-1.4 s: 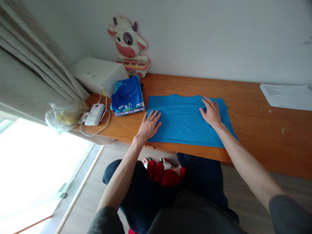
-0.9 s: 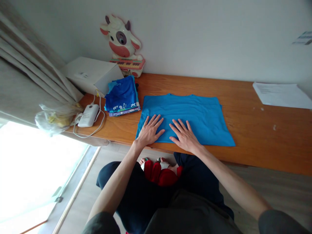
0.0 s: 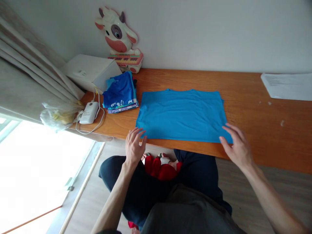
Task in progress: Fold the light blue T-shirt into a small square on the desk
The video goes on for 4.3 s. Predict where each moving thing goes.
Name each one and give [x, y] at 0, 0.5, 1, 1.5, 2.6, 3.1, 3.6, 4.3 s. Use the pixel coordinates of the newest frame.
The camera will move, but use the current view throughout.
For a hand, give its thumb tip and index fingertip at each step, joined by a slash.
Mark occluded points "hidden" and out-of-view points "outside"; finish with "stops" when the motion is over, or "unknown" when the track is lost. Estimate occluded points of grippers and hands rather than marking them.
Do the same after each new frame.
left hand: [145, 138]/[147, 131] [155, 145]/[158, 137] [138, 139]/[139, 132] [137, 136]/[139, 132] [135, 136]/[139, 132] [139, 136]/[141, 134] [174, 121]/[179, 124] [143, 122]/[154, 124]
right hand: [221, 138]/[221, 125] [166, 142]/[162, 141] [141, 123]/[142, 129] [150, 122]/[146, 127] [205, 131]/[192, 136] [234, 132]/[219, 136] [185, 126]/[176, 132] [228, 129]/[214, 133]

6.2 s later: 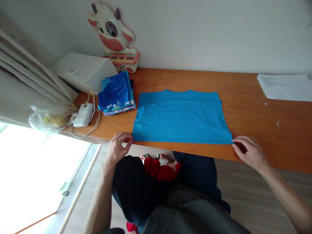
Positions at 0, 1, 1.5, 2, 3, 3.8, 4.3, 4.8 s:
light blue T-shirt: [181, 117] [182, 117] [182, 118] [182, 118] [184, 133] [180, 125] [178, 126] [181, 124]
left hand: [133, 140]/[134, 138] [131, 138]/[133, 136] [129, 137]/[130, 137] [127, 136]/[127, 134] [125, 136]/[125, 135] [133, 119]/[133, 117] [133, 119]/[130, 117] [131, 115]/[127, 116]
right hand: [235, 147]/[232, 143] [233, 145]/[232, 142] [236, 141]/[235, 140] [236, 139]/[234, 137] unknown

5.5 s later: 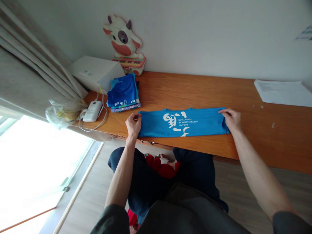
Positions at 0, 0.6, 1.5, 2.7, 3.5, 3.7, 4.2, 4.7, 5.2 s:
left hand: [140, 117]/[141, 116] [139, 116]/[141, 112] [145, 113]/[144, 109] [160, 123]/[155, 112] [154, 126]/[153, 118] [151, 125]/[151, 119] [151, 128]/[148, 119] [151, 130]/[149, 120] [151, 124]/[149, 114]
right hand: [223, 112]/[219, 113] [220, 112]/[217, 110] [216, 113]/[214, 108] [198, 119]/[200, 108] [198, 124]/[200, 112] stops

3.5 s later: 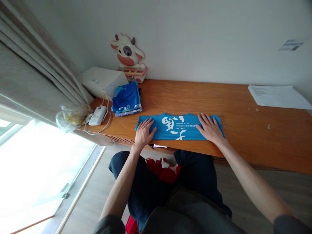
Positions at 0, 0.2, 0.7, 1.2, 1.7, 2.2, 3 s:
left hand: [156, 128]/[155, 121] [153, 128]/[152, 122] [152, 130]/[150, 122] [152, 132]/[150, 123] [152, 126]/[151, 117] [144, 130]/[141, 122] [140, 136]/[134, 134]

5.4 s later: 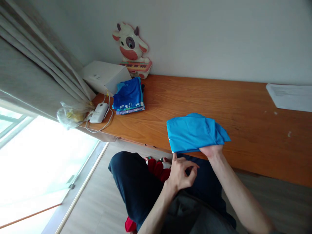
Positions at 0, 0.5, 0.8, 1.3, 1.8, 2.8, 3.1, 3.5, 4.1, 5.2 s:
light blue T-shirt: [195, 133] [197, 135] [196, 136] [195, 132] [187, 128] [193, 128] [196, 134] stops
left hand: [196, 169]/[200, 170] [194, 167]/[198, 168] [192, 167]/[197, 168] [195, 167]/[199, 167] [196, 164]/[200, 165] [196, 163]/[192, 173] [192, 163]/[190, 172] [181, 161]/[187, 173] [172, 159]/[183, 167] [178, 158]/[187, 164]

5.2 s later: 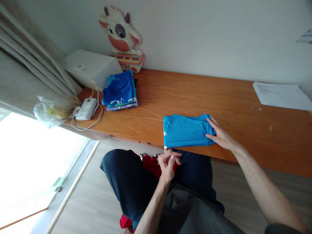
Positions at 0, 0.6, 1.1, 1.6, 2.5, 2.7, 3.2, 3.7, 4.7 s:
light blue T-shirt: [188, 131] [190, 131] [189, 131] [188, 131] [189, 131] [189, 131] [189, 132] [189, 132] [183, 136]
left hand: [173, 154]/[181, 159] [174, 156]/[178, 170] [172, 155]/[175, 169] [167, 144]/[172, 155] [168, 147]/[174, 156] [169, 147]/[174, 157] [168, 147]/[174, 155] [169, 149]/[174, 157] [170, 150]/[172, 159]
right hand: [205, 135]/[206, 117] [166, 133]/[160, 123] [165, 134]/[162, 122] [165, 135]/[162, 123] [165, 137]/[160, 125] [166, 139]/[160, 127] [163, 136]/[159, 127] [165, 135]/[160, 123] [187, 127]/[187, 115]

